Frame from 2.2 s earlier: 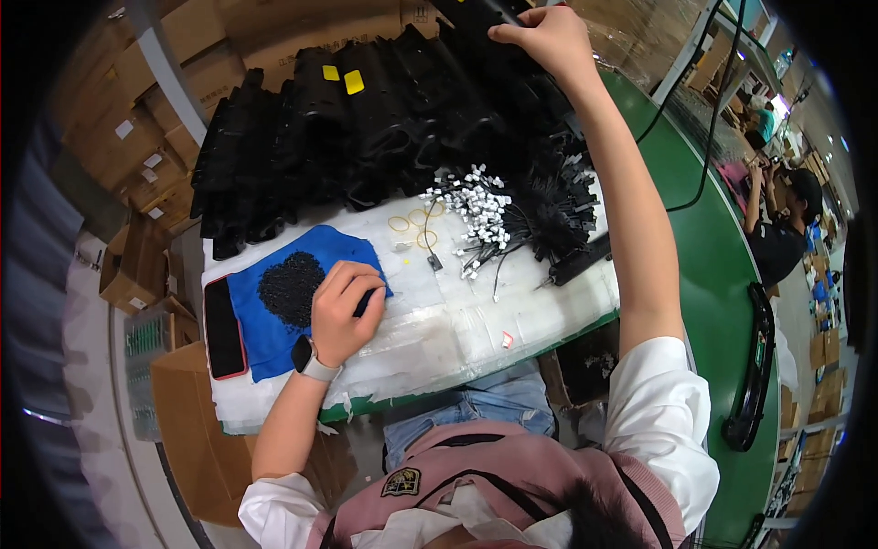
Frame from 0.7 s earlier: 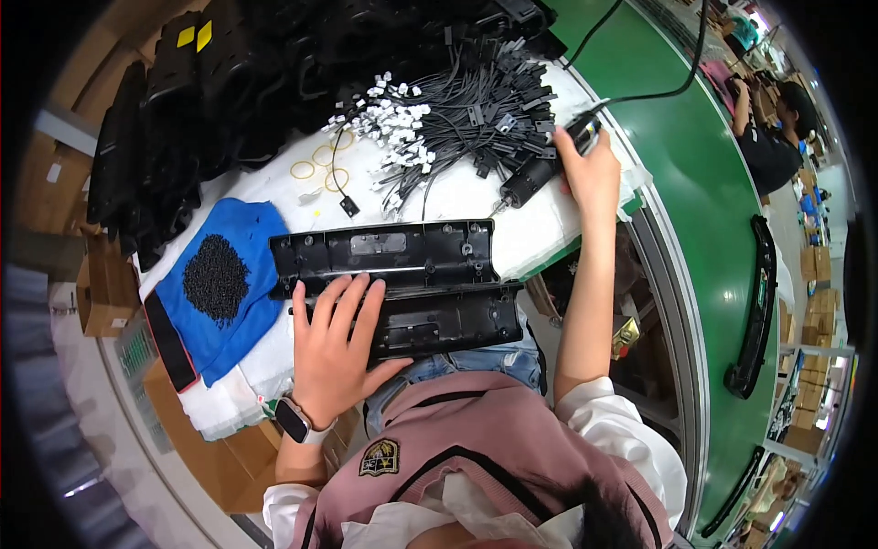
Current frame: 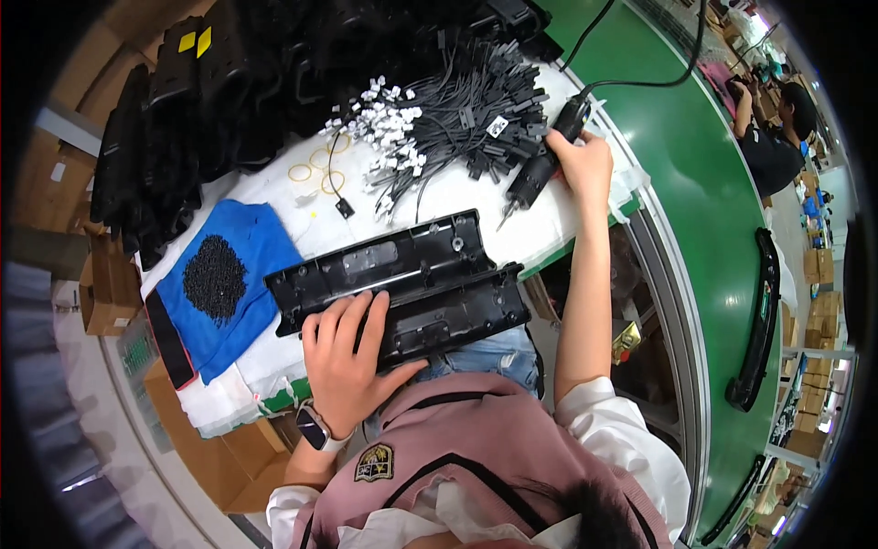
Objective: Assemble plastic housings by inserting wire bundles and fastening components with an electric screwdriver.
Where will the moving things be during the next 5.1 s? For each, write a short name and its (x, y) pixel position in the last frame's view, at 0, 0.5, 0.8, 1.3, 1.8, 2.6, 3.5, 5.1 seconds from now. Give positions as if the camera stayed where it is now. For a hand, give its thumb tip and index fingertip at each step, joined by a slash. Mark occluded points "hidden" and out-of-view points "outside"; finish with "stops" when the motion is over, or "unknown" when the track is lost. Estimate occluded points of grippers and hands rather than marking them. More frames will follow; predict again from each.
black electric screwdriver: (546, 155) (656, 156) (675, 182) (653, 229) (617, 193) (524, 219) (584, 205) (496, 164)
long black plastic housing: (376, 268) (399, 233) (386, 232) stops
long black plastic housing: (423, 323) (450, 274) (444, 291) stops
black wire with white connector: (333, 178) (333, 178) (333, 178) (333, 178) (333, 178) (333, 178) (330, 182) (419, 202)
left hand: (416, 362)/(383, 298) (462, 316)/(425, 248) (369, 302)/(342, 264) (203, 272)/(200, 271) (207, 273)/(206, 264) (375, 297)/(377, 279) (354, 216)/(330, 213) (395, 231)/(381, 232)
right hand: (550, 131)/(559, 149) (671, 130)/(653, 113) (700, 181)/(658, 118) (740, 244)/(671, 127) (727, 202)/(582, 66) (634, 218)/(554, 107) (684, 159)/(605, 93) (571, 315)/(475, 144)

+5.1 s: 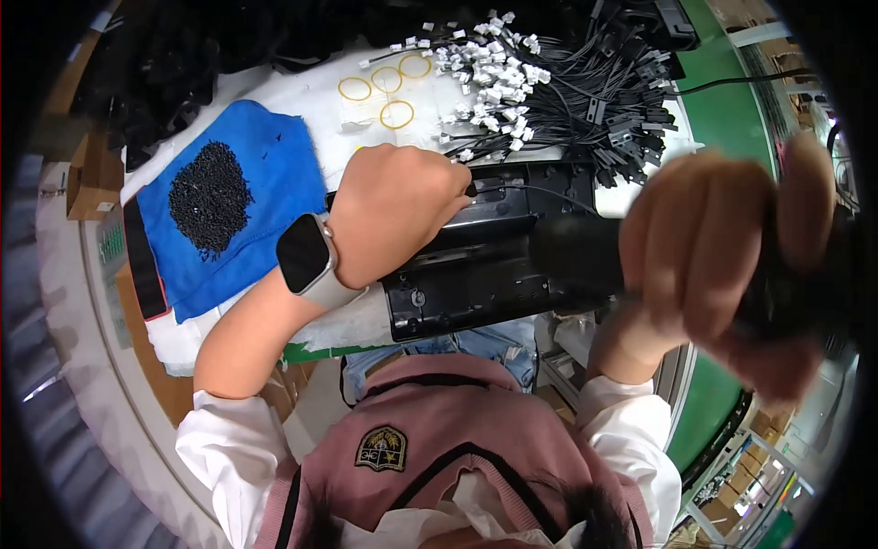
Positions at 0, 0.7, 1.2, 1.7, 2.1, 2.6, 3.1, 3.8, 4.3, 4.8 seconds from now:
black electric screwdriver: (693, 261) (551, 82) (550, 55) (601, 54) (696, 209) (690, 227) (663, 245) (640, 258) (620, 230) (611, 81)
left hand: (461, 202)/(444, 196) (443, 203)/(437, 195) (449, 203)/(440, 195) (427, 210)/(423, 207) (197, 211)/(185, 207) (172, 190)/(168, 192) (255, 203)/(258, 188) (380, 231)/(389, 212) (397, 247)/(403, 206) (373, 230)/(385, 204)
right hand: (704, 498)/(769, 339) (480, 80)/(510, 24) (447, 34)/(492, 17) (505, 51)/outside (818, 260)/(798, 149) (811, 306)/(794, 179) (812, 352)/(808, 213) (798, 421)/(836, 263) (832, 326)/(809, 155) (635, 63)/outside

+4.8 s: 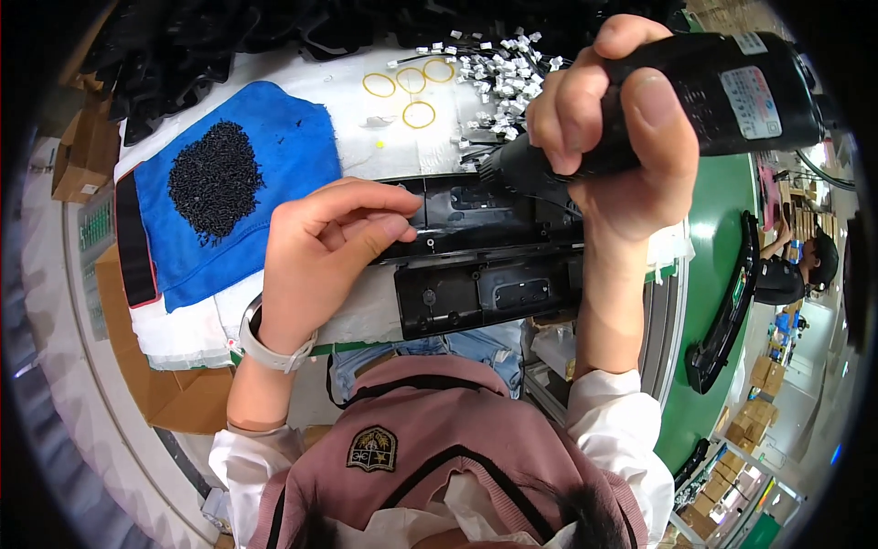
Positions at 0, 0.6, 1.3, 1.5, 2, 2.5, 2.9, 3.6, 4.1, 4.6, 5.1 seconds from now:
black electric screwdriver: (652, 113) (588, 67) (681, 256) (674, 268) (715, 349) (707, 400) (702, 403) (693, 401) (680, 401) (652, 398) (643, 398)
black wire with white connector: hidden hidden hidden hidden hidden hidden (651, 31) (405, 268) (520, 288) (524, 294) (526, 294)
left hand: (396, 222)/(409, 198) (409, 224)/(416, 207) (441, 253)/(447, 237) (441, 262)/(448, 249) (581, 116)/(570, 85) (596, 40)/(586, 22) (652, 22)/(651, 4) (530, 277)/(584, 262) (500, 314)/(512, 305) (502, 312)/(522, 303) (500, 310)/(524, 300)
right hand: (672, 102)/(599, 23) (460, 56)/(501, 54) (811, 316)/(793, 222) (796, 335)/(787, 238) (778, 405)/(786, 348) (733, 442)/(744, 403) (726, 443)/(737, 404) (721, 455)/(739, 408) (698, 470)/(725, 415) (645, 477)/(674, 417) (634, 477)/(667, 416)

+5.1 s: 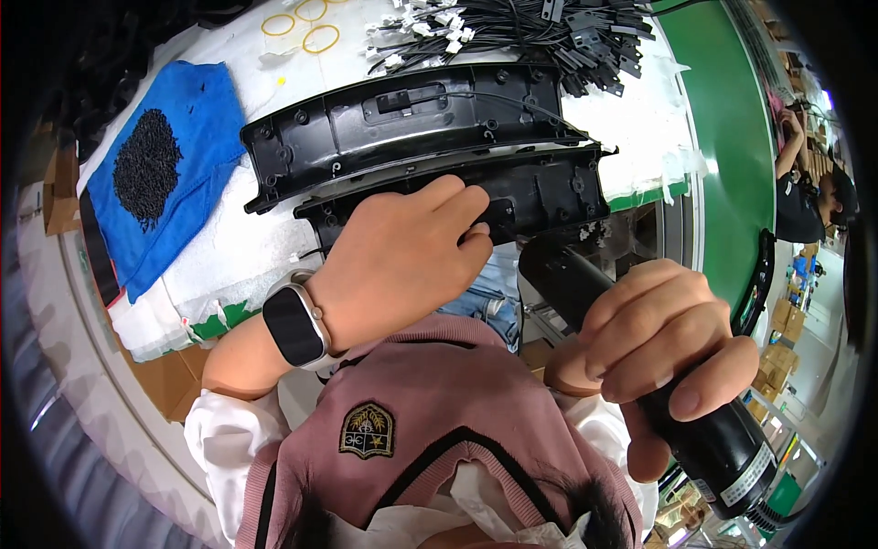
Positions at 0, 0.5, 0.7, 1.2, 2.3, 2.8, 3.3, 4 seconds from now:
black electric screwdriver: (648, 364) (639, 369) (635, 381) (635, 385) (660, 367) (672, 349) (666, 344) (666, 328)
black wire with white connector: (484, 220) (489, 218) (491, 219) (493, 216) (414, 235) stops
left hand: (455, 244)/(484, 228) (457, 242)/(483, 228) (461, 245)/(481, 230) (464, 243)/(458, 238) (126, 165)/(122, 169) (360, 269)/(362, 255) (426, 293)/(427, 282) (449, 302)/(453, 284)
right hand: (630, 484)/(685, 398) (617, 491)/(671, 406) (600, 489)/(651, 400) (587, 491)/(639, 384) (658, 482)/(712, 382) (750, 471)/(783, 375) (756, 453)/(774, 367) (768, 409)/(772, 328)

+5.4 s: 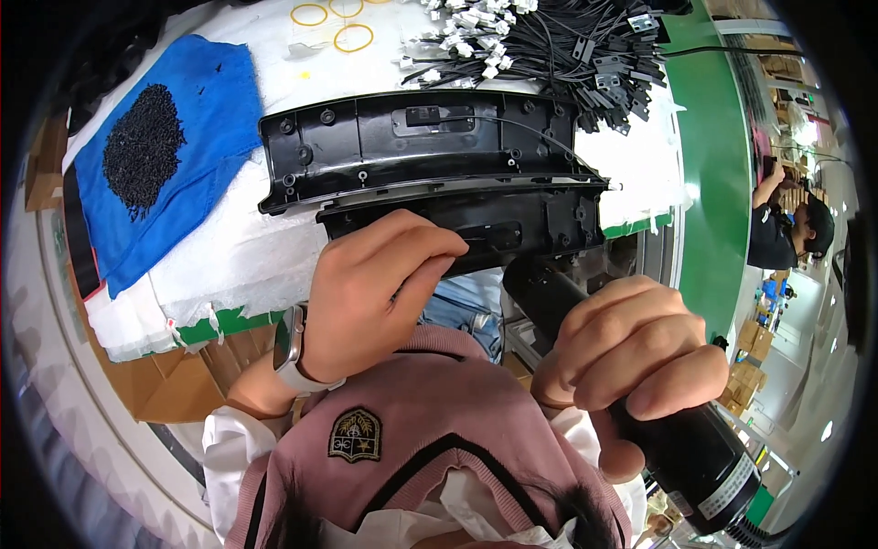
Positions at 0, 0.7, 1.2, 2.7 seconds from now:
black electric screwdriver: (634, 384) (739, 285) (661, 101) hidden
long black plastic housing: (466, 224) (466, 224) (470, 244) (176, 385)
black wire with white connector: (469, 239) (469, 239) (435, 270) hidden
left hand: (441, 261)/(452, 247) (115, 193)/(95, 180) (396, 326)/(410, 300) (183, 379)/(193, 383)
right hand: (603, 484)/(633, 406) (784, 290)/(790, 224) (651, 112)/(673, 110) (418, 113)/(420, 94)

